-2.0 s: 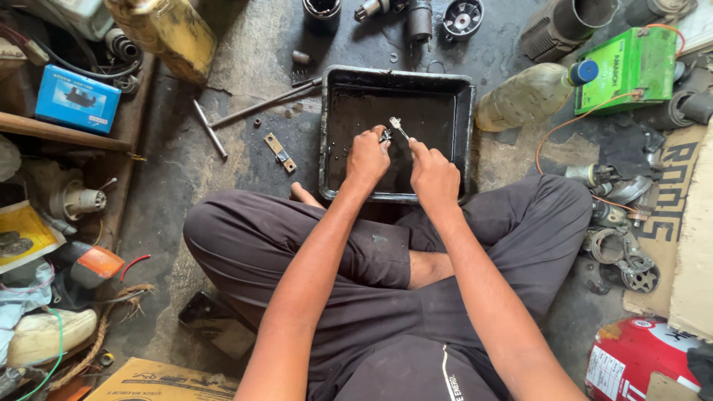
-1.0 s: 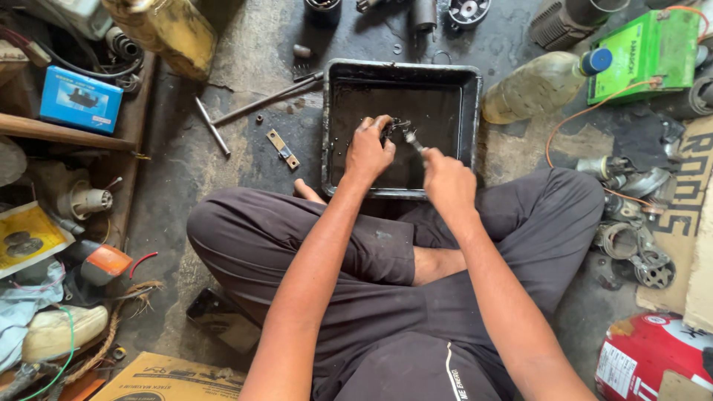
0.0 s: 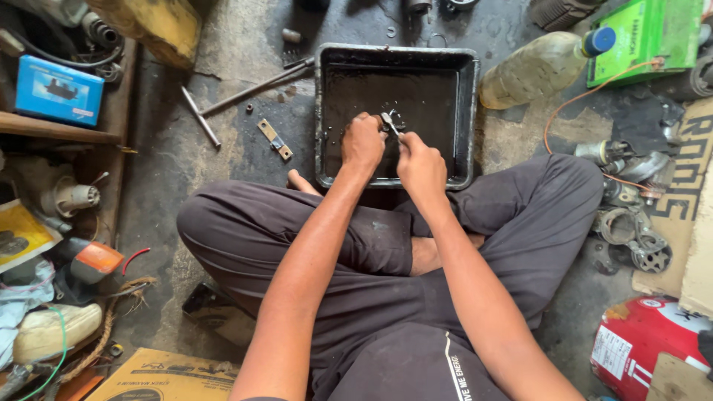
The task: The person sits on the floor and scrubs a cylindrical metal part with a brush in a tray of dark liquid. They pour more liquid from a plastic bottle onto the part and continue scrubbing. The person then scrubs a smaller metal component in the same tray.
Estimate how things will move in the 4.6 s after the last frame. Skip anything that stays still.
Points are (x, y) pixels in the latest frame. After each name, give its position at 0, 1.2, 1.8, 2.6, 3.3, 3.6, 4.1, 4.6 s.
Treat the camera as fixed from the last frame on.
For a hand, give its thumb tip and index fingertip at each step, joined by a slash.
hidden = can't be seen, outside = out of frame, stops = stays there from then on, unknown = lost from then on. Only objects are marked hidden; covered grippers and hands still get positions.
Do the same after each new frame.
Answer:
toothbrush with white bristles: (397, 133) (397, 129) (401, 142) (424, 149) (426, 154) (425, 155) (405, 148) (400, 132)
right hand: (403, 146)/(402, 139) (401, 145)/(405, 139) (403, 153)/(405, 146) (424, 160)/(429, 153) (429, 165)/(431, 157) (428, 167)/(429, 159) (412, 163)/(413, 152) (404, 153)/(405, 145)

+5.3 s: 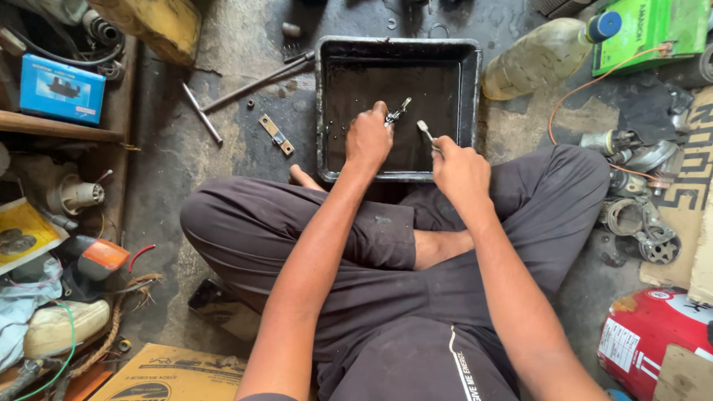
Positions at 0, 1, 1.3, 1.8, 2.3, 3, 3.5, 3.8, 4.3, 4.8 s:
toothbrush with white bristles: (431, 139) (414, 120) (408, 126) (410, 132) (414, 120) (409, 127) (412, 123) (417, 116) (405, 130) (409, 122)
left hand: (392, 127)/(383, 113) (392, 124)/(384, 117) (392, 125)/(385, 117) (389, 123)/(385, 115) (389, 123)/(382, 116) (394, 123)/(387, 114) (389, 118)/(386, 110) (390, 116)/(385, 107) stops
right hand: (436, 153)/(437, 145) (422, 135)/(420, 127) (421, 143)/(417, 130) (419, 142)/(414, 134) (424, 141)/(421, 129) (418, 144)/(418, 130) (420, 140)/(420, 122) (424, 130)/(423, 115) (412, 140)/(413, 125) (410, 139)/(414, 123)

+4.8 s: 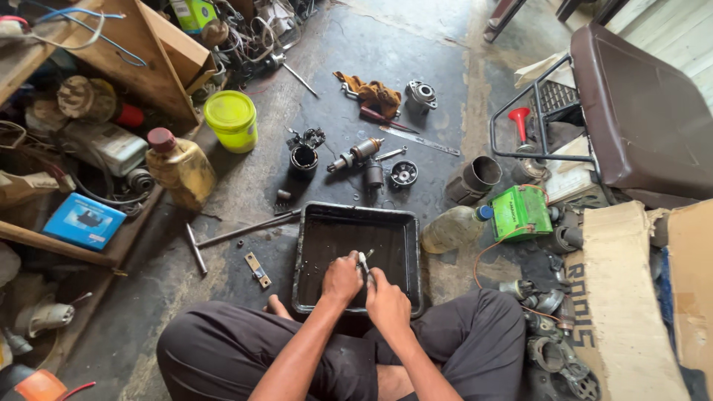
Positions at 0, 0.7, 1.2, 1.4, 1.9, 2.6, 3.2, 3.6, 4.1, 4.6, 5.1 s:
toothbrush with white bristles: (368, 272) (363, 275) (384, 270) (385, 285) (388, 280) (385, 283) (366, 272) (372, 277) (364, 274) (377, 263) (361, 263)
small forked metal lever: (362, 261) (358, 261) (364, 261) (355, 263) (354, 268) (355, 264) (352, 264) (353, 263) (354, 261) (365, 253) (346, 255)
left hand: (356, 267)/(353, 260) (356, 267)/(353, 259) (352, 266)/(356, 259) (346, 266)/(354, 253) (353, 274)/(350, 261) (353, 266)/(351, 255) (347, 268)/(344, 261) (347, 268)/(344, 258) (343, 262)/(349, 259) (351, 256)/(362, 238) (347, 263)/(345, 246)
right hand: (369, 285)/(372, 273) (367, 285)/(370, 270) (384, 282)/(388, 272) (389, 293)/(391, 286) (389, 290)/(391, 281) (385, 291)/(386, 285) (365, 279)/(367, 274) (369, 284)/(371, 280) (368, 283)/(368, 277) (381, 267)/(380, 264) (363, 280)/(362, 276)

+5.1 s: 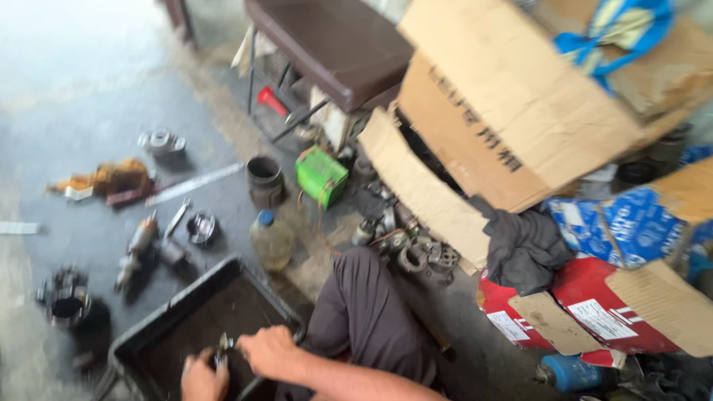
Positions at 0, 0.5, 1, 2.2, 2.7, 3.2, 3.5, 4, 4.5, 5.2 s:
toothbrush with white bristles: (235, 345) (238, 349) (242, 353) (243, 355) (247, 355) (218, 359) (206, 361) (212, 357) (247, 347) (239, 348)
small forked metal lever: (221, 348) (220, 355) (225, 350) (226, 351) (224, 352) (205, 355) (208, 361) (204, 366) (206, 361) (208, 355)
left hand: (227, 353)/(213, 340) (231, 346)/(220, 330) (226, 357)/(216, 348) (227, 357)/(215, 355) (225, 358)/(216, 355) (213, 362)/(204, 358) (215, 364)/(202, 358) (215, 366)/(180, 356) (207, 355)/(183, 351) (212, 361)/(198, 356)
right hand: (249, 358)/(246, 354) (256, 361)/(257, 353) (246, 358)/(247, 350) (248, 360)/(246, 353) (254, 357)/(254, 349) (229, 364)/(224, 352) (216, 364)/(212, 355) (226, 364)/(217, 356) (255, 348)/(251, 341) (248, 353)/(246, 345)

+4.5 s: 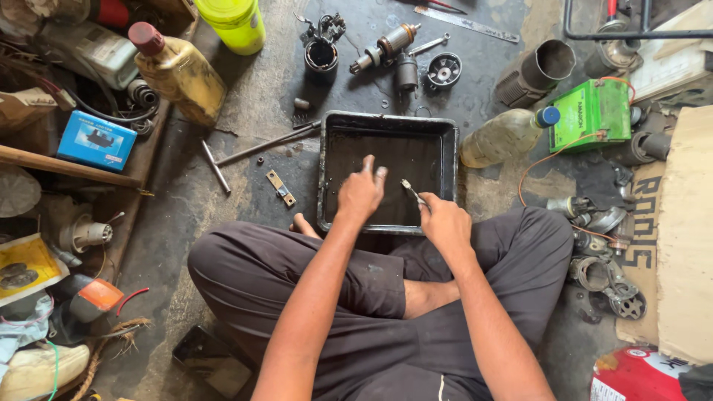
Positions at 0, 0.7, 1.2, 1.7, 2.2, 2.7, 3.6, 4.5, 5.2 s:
toothbrush with white bristles: (417, 196) (413, 192) (394, 186) (427, 177) (413, 183) (393, 188) (398, 177) (388, 180) (394, 164)
left hand: (383, 173)/(370, 153) (380, 180)/(373, 166) (384, 180)/(377, 174) (388, 175)/(382, 171) (380, 162)/(382, 171) (378, 164)/(381, 170) (378, 164)/(382, 170) (367, 157)/(380, 170) (379, 162)/(390, 171)
right hand: (423, 204)/(423, 195) (417, 202)/(418, 194) (401, 194)/(399, 184) (427, 192)/(430, 181) (419, 195)/(421, 184) (397, 198)/(395, 184) (399, 195)/(398, 185) (391, 197)/(392, 184) (397, 182)/(396, 172)

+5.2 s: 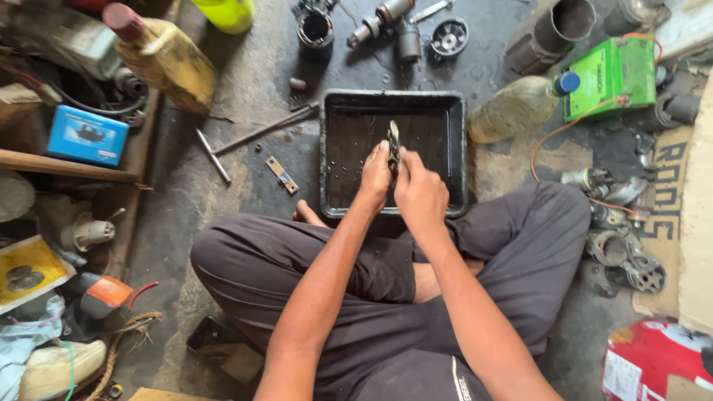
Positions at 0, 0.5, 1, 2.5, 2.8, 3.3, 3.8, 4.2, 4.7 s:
toothbrush with white bristles: (398, 147) (426, 165) (411, 163) (400, 170) (401, 167) (409, 157) (422, 175) (410, 178) (405, 185)
left hand: (383, 142)/(395, 152) (378, 137)/(392, 145) (392, 144)/(400, 147) (386, 139)/(398, 150) (384, 140)/(397, 156) (384, 142)/(394, 154) (398, 153)/(402, 161) (387, 151)/(393, 163) (385, 147)/(392, 157)
right hand: (402, 167)/(401, 155) (427, 176)/(428, 164) (422, 176)/(420, 164) (408, 180)/(406, 166) (408, 181)/(406, 167) (410, 181)/(410, 169) (429, 186)/(427, 177) (417, 184)/(414, 174) (415, 195)/(413, 179)

